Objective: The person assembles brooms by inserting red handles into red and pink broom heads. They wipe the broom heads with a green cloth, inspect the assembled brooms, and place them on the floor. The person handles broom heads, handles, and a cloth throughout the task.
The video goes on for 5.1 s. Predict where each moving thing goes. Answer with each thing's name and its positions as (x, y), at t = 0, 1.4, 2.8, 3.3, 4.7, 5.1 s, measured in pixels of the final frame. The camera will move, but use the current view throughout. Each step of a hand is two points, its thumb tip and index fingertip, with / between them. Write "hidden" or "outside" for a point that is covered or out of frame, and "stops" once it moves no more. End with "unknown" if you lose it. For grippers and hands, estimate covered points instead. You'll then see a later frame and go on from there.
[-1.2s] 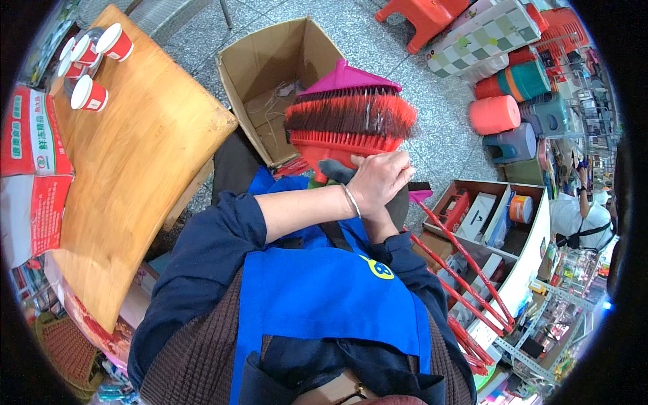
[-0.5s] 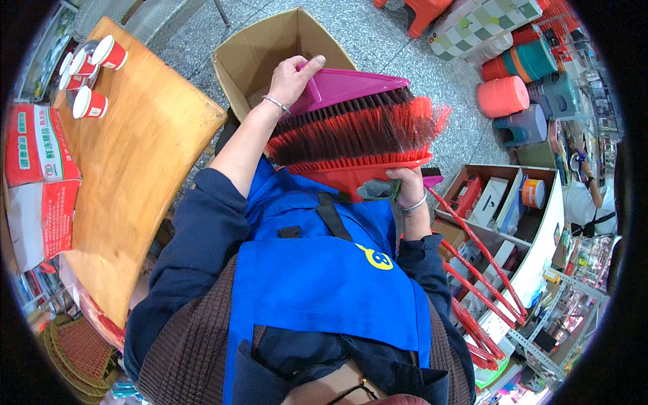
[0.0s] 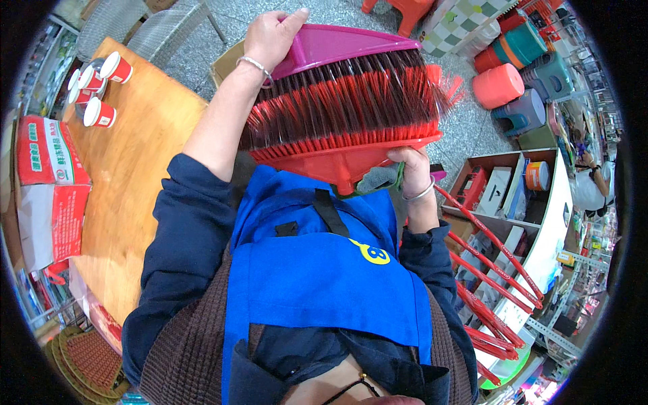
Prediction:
red broom head: (346, 145) (330, 148) (377, 146) (403, 147) (407, 122) (360, 113)
pink broom head with dark bristles: (334, 63) (288, 42) (140, 148) (138, 150) (133, 159) (133, 159)
green and grey cloth: (379, 179) (362, 218) (371, 203) (383, 199) (389, 177) (356, 171)
open brown cardboard box: (229, 66) (229, 66) (229, 66) (229, 66) (275, 62) (298, 24)
left hand: (306, 13)/(294, 29) outside/(266, 1) (97, 134)/(96, 147) (101, 123)/(96, 124) (306, 112)/(301, 101) (350, 150)/(360, 149)
right hand: (394, 154)/(390, 135) (352, 193)/(351, 193) (391, 177)/(387, 175) (412, 174)/(406, 173) (415, 151)/(411, 152) (363, 143)/(360, 150)

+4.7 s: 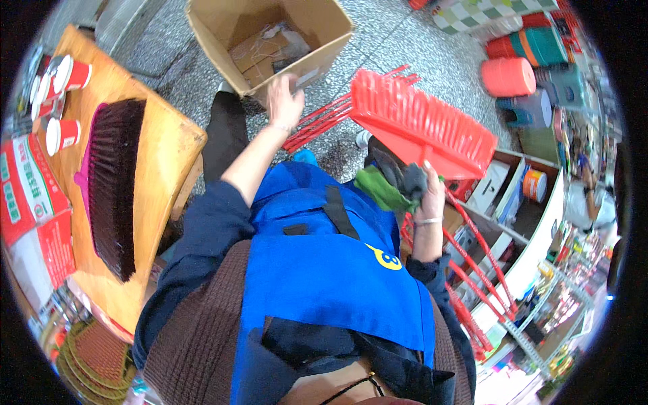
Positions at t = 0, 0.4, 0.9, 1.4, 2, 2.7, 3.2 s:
red broom head: (420, 128) (371, 117) (379, 107) (322, 87) (309, 97) (311, 96) (334, 92)
green and grey cloth: (393, 185) (360, 185) (352, 199) (422, 155) (391, 144) (374, 183) (339, 171)
open brown cardboard box: (269, 43) outside stops
left hand: (304, 97)/(298, 83) (356, 160)/(366, 154) (349, 115)/(363, 112) (316, 121)/(328, 110) (291, 142)/(303, 114) (315, 147)/(321, 131) (331, 157)/(338, 142)
right hand: (425, 163)/(419, 161) (372, 155)/(367, 161) (374, 167)/(356, 171) (409, 169)/(413, 146) (340, 165)/(348, 152) (390, 158)/(385, 150) (340, 168)/(341, 162)

